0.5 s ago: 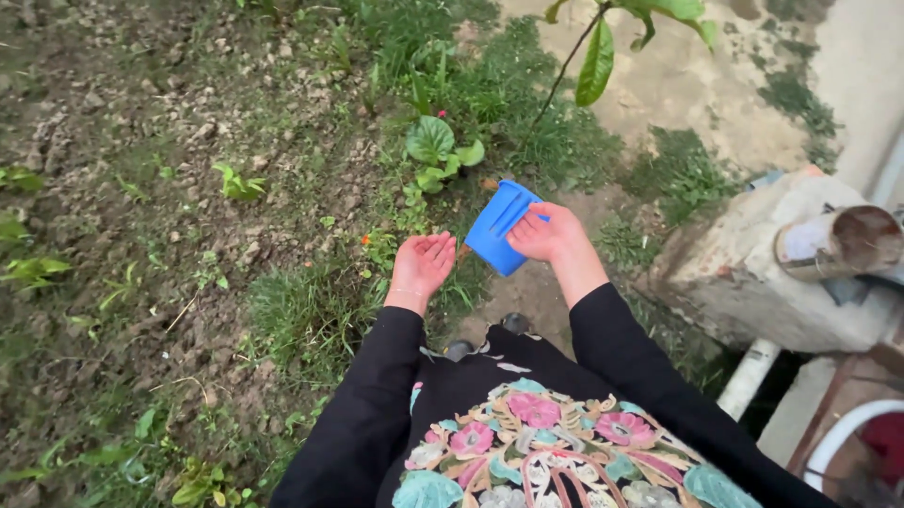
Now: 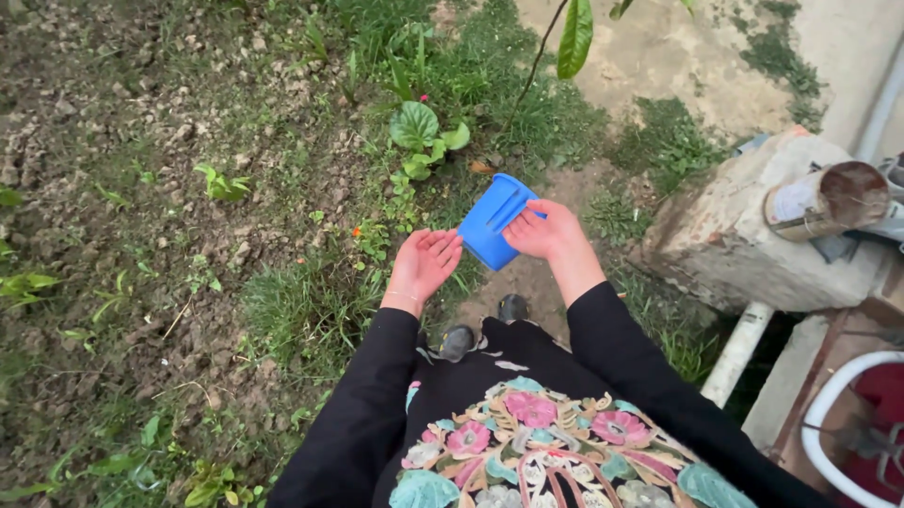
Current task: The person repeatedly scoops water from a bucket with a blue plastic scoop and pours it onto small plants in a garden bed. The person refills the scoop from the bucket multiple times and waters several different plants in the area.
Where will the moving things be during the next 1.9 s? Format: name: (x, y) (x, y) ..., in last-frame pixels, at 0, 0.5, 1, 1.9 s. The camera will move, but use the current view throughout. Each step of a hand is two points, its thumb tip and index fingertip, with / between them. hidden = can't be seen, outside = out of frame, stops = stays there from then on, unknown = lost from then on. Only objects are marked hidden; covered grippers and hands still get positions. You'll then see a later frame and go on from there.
blue plastic scoop: (496, 222) (502, 210) (528, 214) (446, 284)
left hand: (429, 229)/(439, 231) (426, 228)/(437, 229) (440, 253)/(445, 251) (421, 398)/(424, 393)
right hand: (527, 200)/(523, 201) (531, 183)/(527, 184) (548, 178)/(541, 179) (477, 246)/(457, 263)

